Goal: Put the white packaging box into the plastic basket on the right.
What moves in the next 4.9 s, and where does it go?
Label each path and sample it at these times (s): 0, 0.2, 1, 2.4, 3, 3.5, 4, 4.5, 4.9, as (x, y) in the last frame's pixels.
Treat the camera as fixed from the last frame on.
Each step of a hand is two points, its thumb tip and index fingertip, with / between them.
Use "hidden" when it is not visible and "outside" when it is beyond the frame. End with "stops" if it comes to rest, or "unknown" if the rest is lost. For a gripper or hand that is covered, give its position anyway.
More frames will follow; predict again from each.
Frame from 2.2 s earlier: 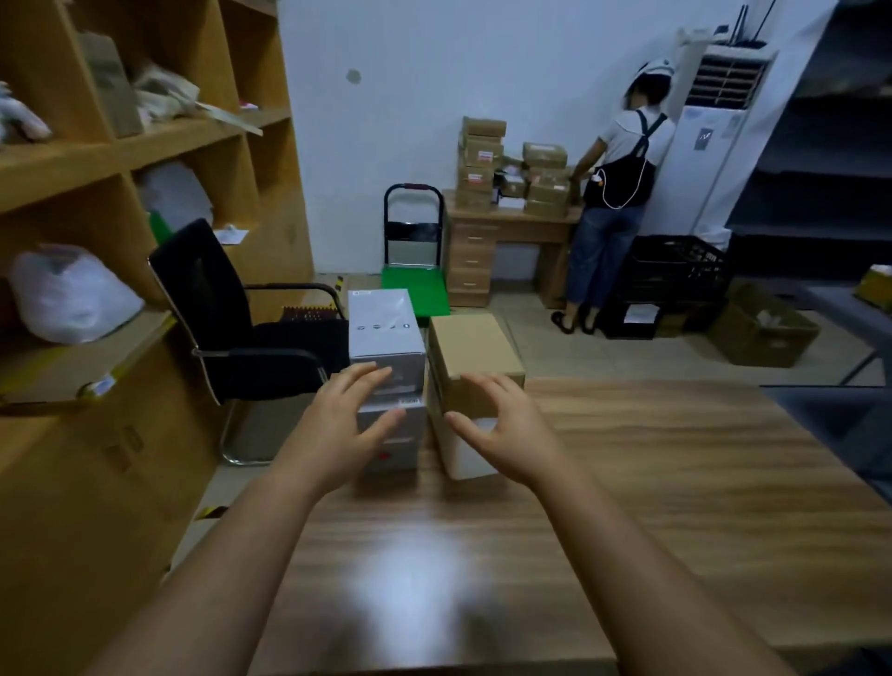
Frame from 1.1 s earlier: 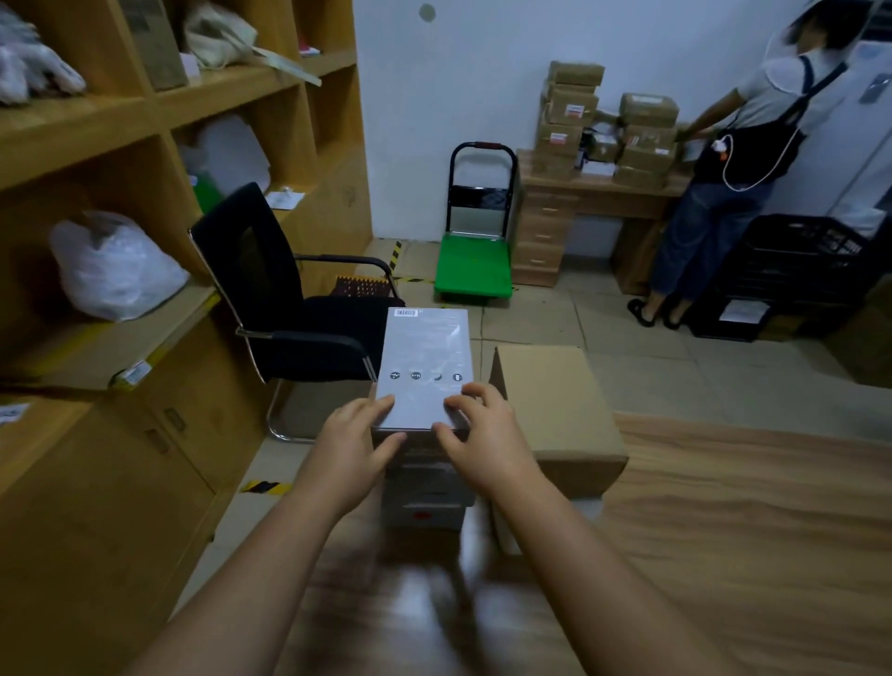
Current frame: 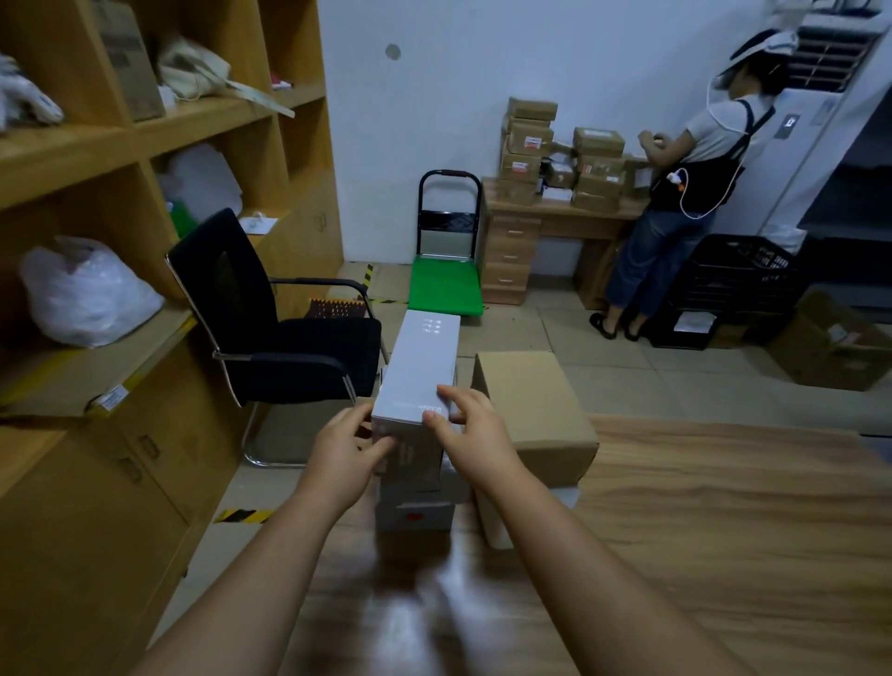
white packaging box with torn label: (418, 383) (407, 379) (413, 393) (452, 264) (281, 308) hidden hidden hidden hidden
left hand: (392, 433)/(387, 399) (388, 426)/(377, 386) (390, 441)/(369, 403) (408, 392)/(375, 306) (274, 473)/(185, 395) unknown
right hand: (425, 408)/(438, 383) (435, 414)/(434, 392) (437, 433)/(453, 395) (463, 396)/(523, 302) (341, 446)/(363, 322) unknown

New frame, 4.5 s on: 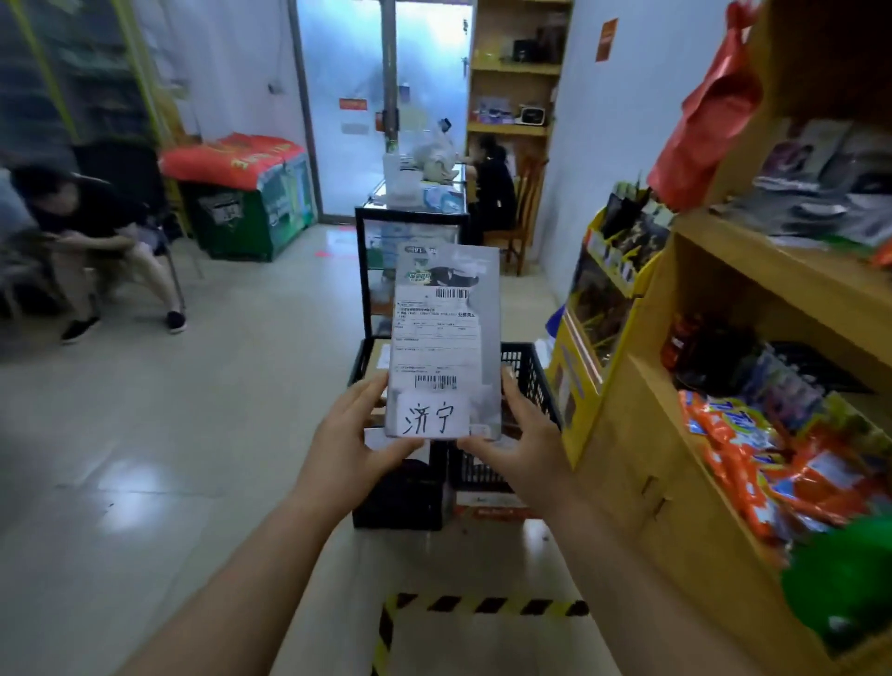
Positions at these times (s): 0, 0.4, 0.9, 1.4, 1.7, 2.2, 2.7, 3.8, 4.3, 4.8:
white packaging box with torn label: (445, 342) (449, 347) (397, 296) (518, 296) (557, 295) (519, 310) (503, 327) (495, 392) (486, 409) (479, 419)
left hand: (418, 439)/(395, 365) (424, 440)/(390, 373) (378, 366)/(356, 315) (495, 353)/(479, 315) (535, 348)/(517, 312) (508, 341)/(489, 325) (492, 355)/(487, 341) (492, 411)/(480, 398) (480, 424)/(470, 412) (473, 437)/(465, 423)
right hand: (459, 438)/(492, 361) (463, 433)/(483, 361) (406, 363)/(434, 316) (518, 355)/(549, 320) (559, 349)/(579, 318) (525, 346)/(537, 329) (510, 355)/(523, 345) (503, 415)/(511, 400) (494, 430)/(499, 413) (488, 439)/(489, 421)

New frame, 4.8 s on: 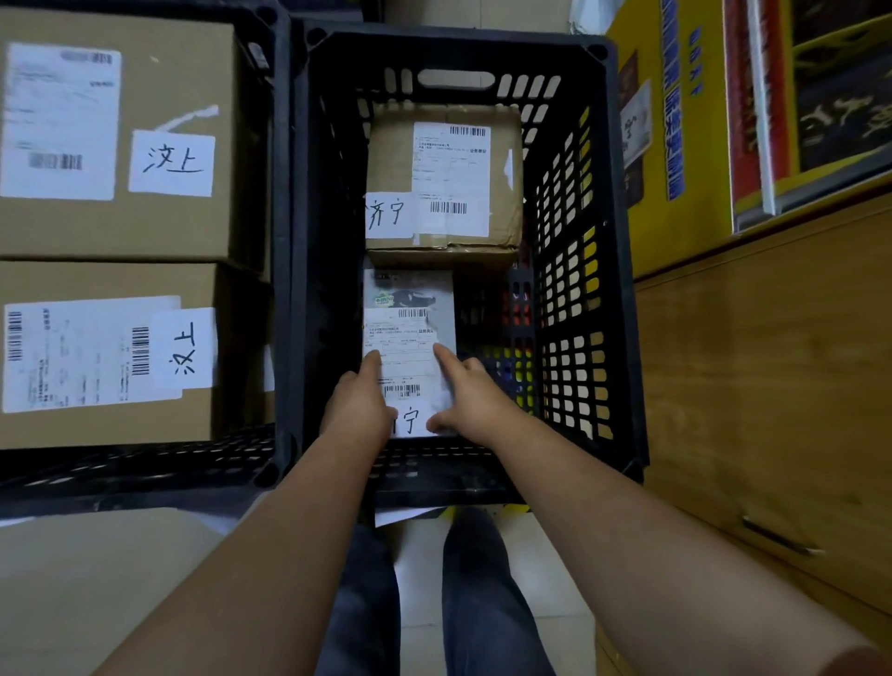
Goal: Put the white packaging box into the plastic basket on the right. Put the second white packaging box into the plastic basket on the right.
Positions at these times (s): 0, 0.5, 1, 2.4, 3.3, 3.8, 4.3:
white packaging box with torn label: (410, 350) (404, 353) (403, 354) (398, 355) (387, 419) (387, 419) hidden
left hand: (390, 410)/(373, 350) (383, 401)/(374, 354) (390, 381)/(372, 354) (351, 296)/(344, 271) unknown
right hand: (429, 423)/(438, 341) (431, 419)/(428, 341) (429, 416)/(428, 340) (416, 402)/(416, 333) unknown

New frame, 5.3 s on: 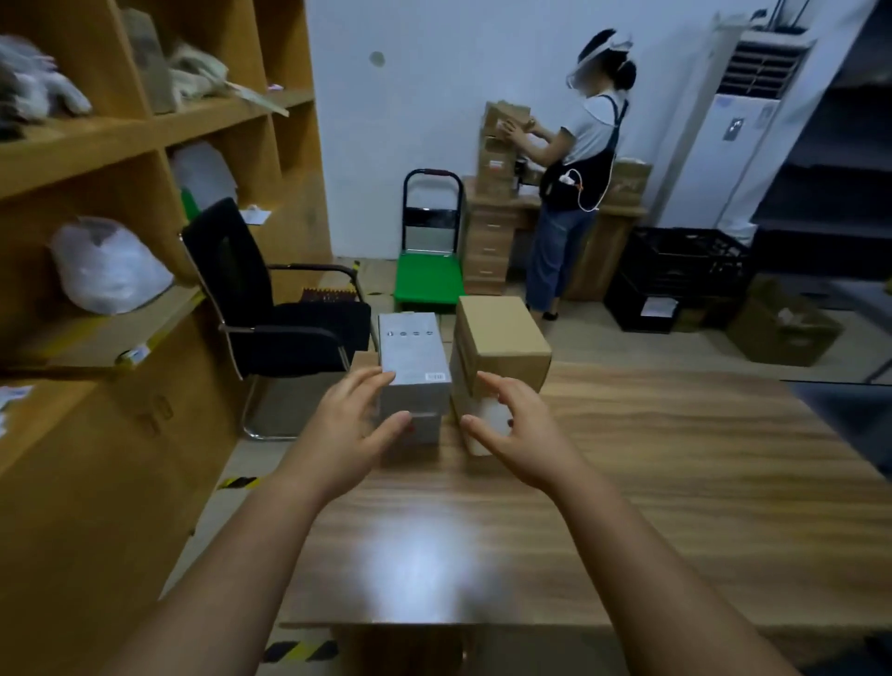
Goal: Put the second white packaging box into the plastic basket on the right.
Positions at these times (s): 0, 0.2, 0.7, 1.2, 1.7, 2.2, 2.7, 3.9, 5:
white packaging box with intact label: (414, 360) (414, 360) (413, 341) (405, 345) (404, 344) (399, 351) (401, 352) (474, 192) outside
left hand: (406, 409)/(392, 366) (418, 362)/(407, 331) (401, 390)/(380, 357) (386, 389)/(372, 358) (392, 392)/(384, 368) (385, 394)/(365, 366) (391, 390)/(372, 355) (444, 287)/(418, 213) outside
right hand: (463, 415)/(478, 367) (466, 371)/(480, 336) (425, 374)/(427, 357) (421, 374)/(423, 369) (413, 361)/(426, 346) (425, 359)/(429, 361) (417, 385)/(434, 359) (479, 289)/(519, 220) outside

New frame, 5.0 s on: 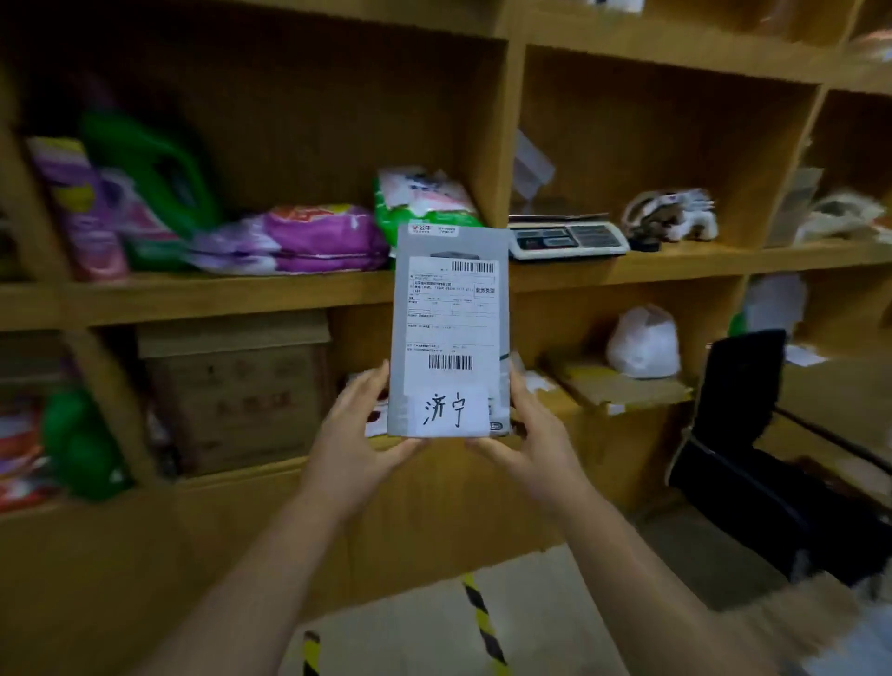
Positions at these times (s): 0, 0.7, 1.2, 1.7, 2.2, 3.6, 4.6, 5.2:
white packaging box with intact label: (450, 330) outside outside hidden hidden outside outside outside
left hand: (425, 436)/(386, 353) outside outside unknown
right hand: (467, 439)/(498, 356) outside outside unknown

